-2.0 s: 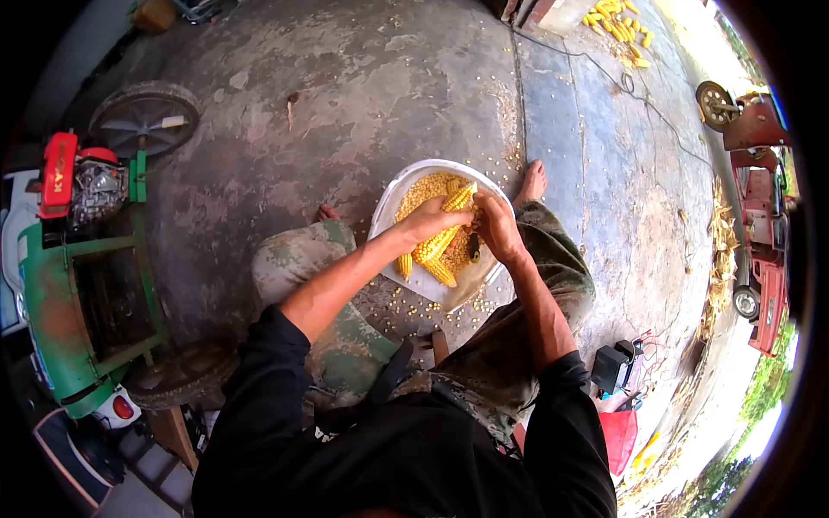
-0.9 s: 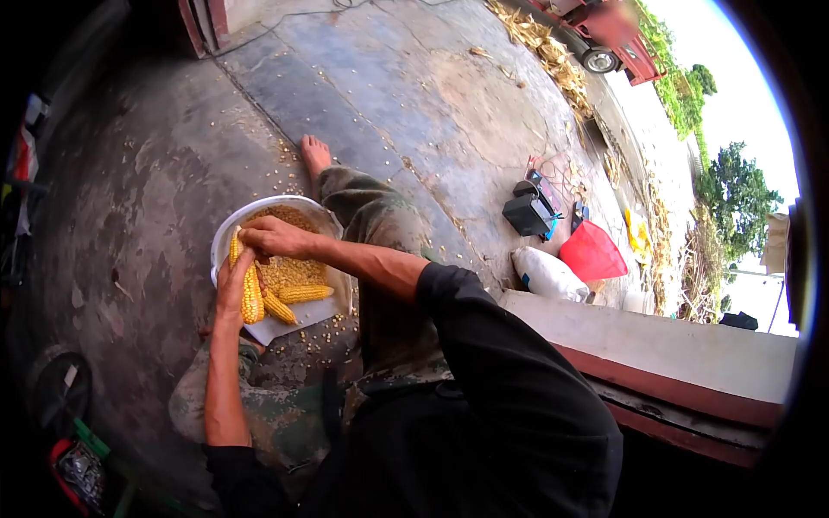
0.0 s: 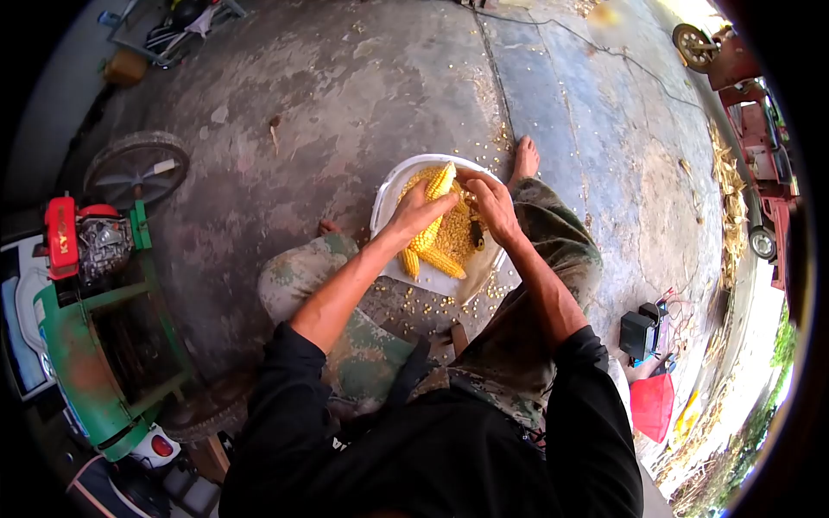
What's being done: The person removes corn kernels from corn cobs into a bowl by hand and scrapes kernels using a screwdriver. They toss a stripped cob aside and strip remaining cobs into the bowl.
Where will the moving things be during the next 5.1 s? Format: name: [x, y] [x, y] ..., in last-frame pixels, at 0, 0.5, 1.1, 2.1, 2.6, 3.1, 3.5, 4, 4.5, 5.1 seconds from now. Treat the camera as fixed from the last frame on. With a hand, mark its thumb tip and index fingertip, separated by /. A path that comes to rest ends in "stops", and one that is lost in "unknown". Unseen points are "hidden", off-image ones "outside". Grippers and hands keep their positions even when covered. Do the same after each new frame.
yellow corn cob: [431, 208] [438, 214] [437, 218] [443, 223] [434, 217] stops
left hand: [454, 196]/[448, 183] [457, 192]/[461, 189] [457, 196]/[458, 188] [457, 192]/[466, 190] [459, 201]/[456, 188] [449, 191]/[460, 196] [455, 200]/[454, 186] [454, 194]/[457, 191] [457, 209]/[440, 190] [452, 201]/[440, 186]
right hand: [475, 184]/[461, 172] [465, 182]/[454, 184] [461, 182]/[451, 187] [466, 178]/[455, 183] [466, 183]/[454, 182] [466, 180]/[452, 180] [460, 188]/[450, 182] [460, 186]/[451, 186] [457, 192]/[450, 187] [466, 190]/[454, 182]

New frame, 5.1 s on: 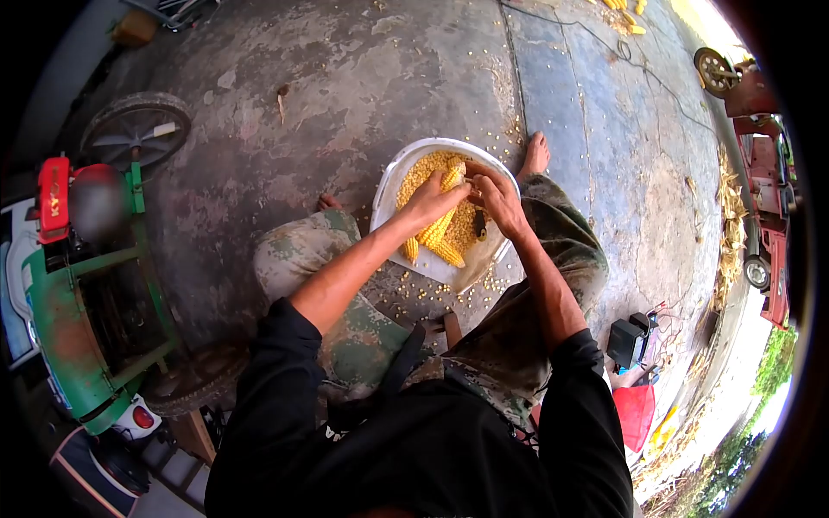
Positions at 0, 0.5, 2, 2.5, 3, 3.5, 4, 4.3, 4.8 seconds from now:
yellow corn cob: [443, 206] [439, 195] [441, 185] [439, 183] [437, 183] [437, 180] [438, 181] [433, 182] [436, 175]
left hand: [464, 188]/[451, 171] [440, 162]/[453, 173] [436, 145]/[447, 155] [440, 141]/[446, 153] [437, 140]/[442, 152] [434, 142]/[443, 154] [431, 137]/[438, 152] [429, 142]/[429, 153] [432, 145]/[431, 150]
right hand: [480, 178]/[468, 169] [478, 171]/[468, 185] [464, 170]/[451, 195] [455, 168]/[446, 191] [454, 173]/[448, 187] [454, 179]/[442, 195] [461, 177]/[443, 190] [452, 180]/[445, 192] [451, 179]/[449, 193]

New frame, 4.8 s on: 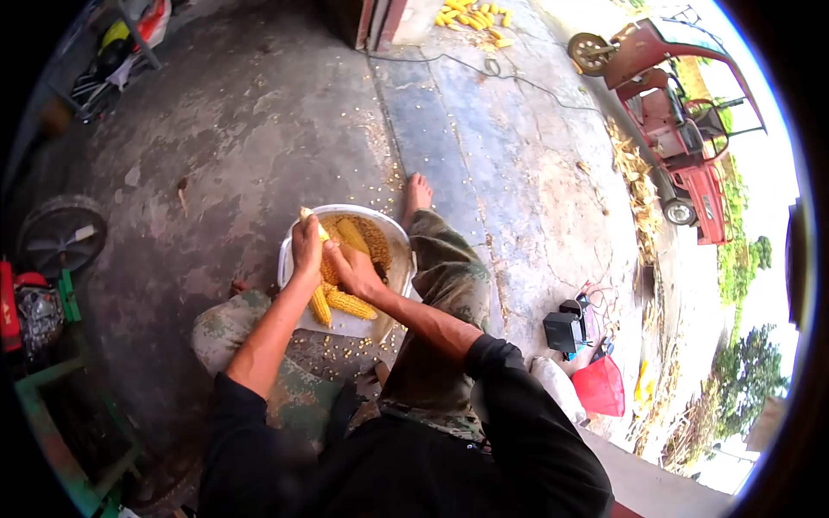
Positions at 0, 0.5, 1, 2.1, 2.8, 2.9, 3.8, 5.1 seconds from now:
left hand: [311, 217]/[313, 221] [313, 221]/[307, 219] [311, 225]/[308, 224] [329, 219]/[333, 221] [316, 227]/[323, 225] [316, 226]/[318, 221] [335, 229]/[309, 220] [331, 230]/[317, 222]
right hand: [331, 245]/[336, 257] [342, 245]/[337, 266] [338, 247]/[329, 256] [345, 241]/[345, 255] [341, 233]/[342, 237] [345, 228]/[342, 237] [339, 251]/[341, 266] [348, 234]/[345, 262]

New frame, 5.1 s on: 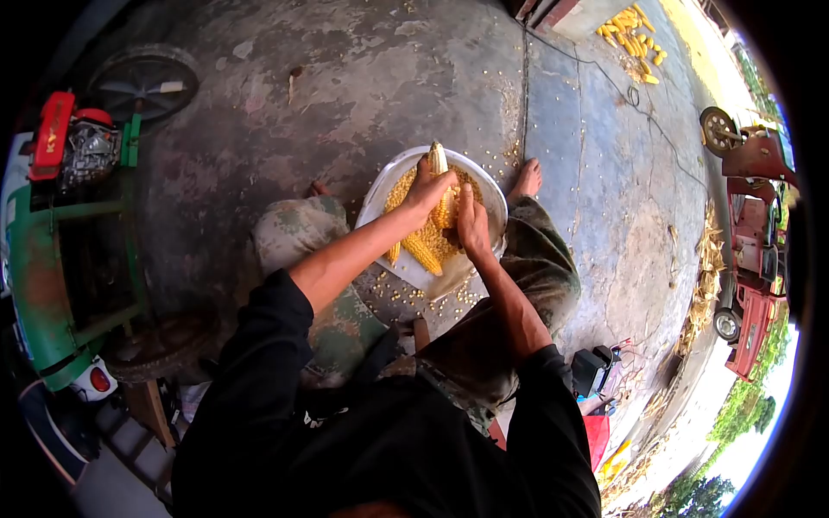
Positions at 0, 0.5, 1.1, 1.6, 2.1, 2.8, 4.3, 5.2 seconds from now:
yellow corn cob: [442, 186] [435, 179] [435, 186] [435, 185] [431, 183] [435, 185] [429, 186] [461, 191]
left hand: [455, 175]/[439, 161] [455, 172]/[425, 151] [452, 165]/[425, 158] [446, 161]/[425, 160] [445, 158]/[430, 167] [449, 162]/[423, 173] [444, 164]/[441, 171] [468, 195]/[466, 165]
right hand: [470, 187]/[452, 212] [456, 191]/[443, 201] [464, 190]/[454, 200] [461, 190]/[449, 203] [449, 190]/[437, 206] [459, 191]/[446, 210] [465, 191]/[462, 190] [482, 181]/[460, 194]

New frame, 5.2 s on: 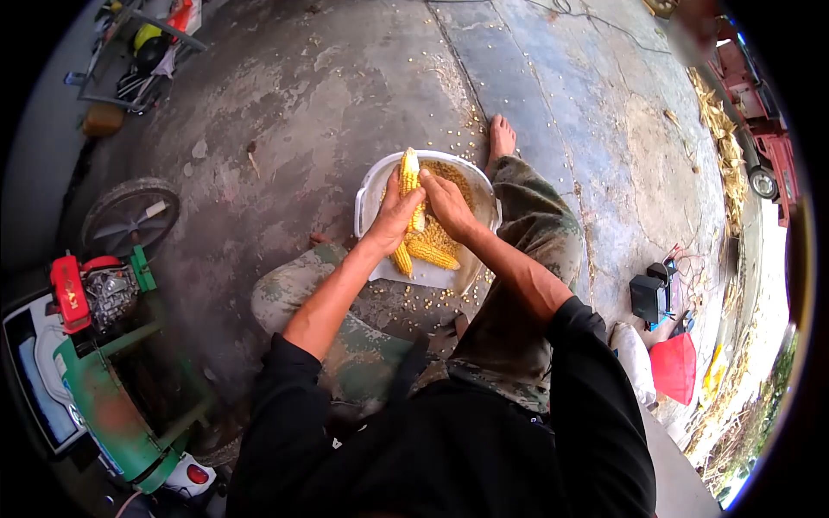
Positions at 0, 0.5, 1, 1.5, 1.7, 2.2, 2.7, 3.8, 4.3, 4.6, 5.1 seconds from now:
yellow corn cob: [413, 190] [409, 191] [408, 194] [410, 190] [408, 191] [409, 193] [397, 191] [396, 190] [395, 191] [397, 190] [408, 197]
left hand: [420, 190]/[409, 163] [422, 197]/[408, 166] [423, 198]/[416, 172] [415, 184]/[414, 173] [413, 188]/[409, 174] [419, 182]/[418, 175] [413, 184]/[415, 179] [388, 162]/[401, 170] [387, 165]/[393, 168] [389, 163]/[398, 166] [403, 171]/[408, 177]
right hand: [425, 171]/[416, 192] [423, 174]/[412, 191] [423, 179]/[415, 181] [430, 181]/[418, 184] [428, 183]/[418, 186] [429, 173]/[423, 189] [422, 174]/[411, 190] [417, 182]/[406, 193] [408, 189]/[407, 201] [417, 179]/[415, 202] [421, 182]/[423, 200]

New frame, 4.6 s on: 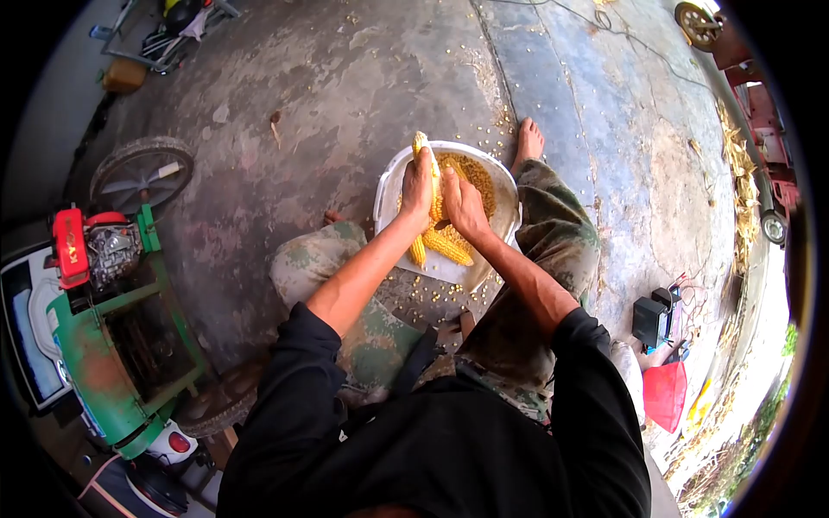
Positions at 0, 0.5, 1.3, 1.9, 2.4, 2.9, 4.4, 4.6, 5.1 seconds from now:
left hand: [424, 150]/[429, 154] [436, 159]/[438, 167] [405, 148]/[418, 158] [414, 151]/[413, 169] [407, 145]/[423, 165] [415, 148]/[411, 164] [437, 160]/[442, 166] [437, 161]/[446, 165] [424, 162]/[434, 165]
right hand: [450, 169]/[444, 193] [453, 174]/[452, 191] [436, 184]/[441, 207] [438, 181]/[434, 202] [447, 173]/[433, 192] [437, 178]/[441, 195] [446, 175]/[444, 194] [450, 178]/[449, 192] [453, 175]/[451, 167]

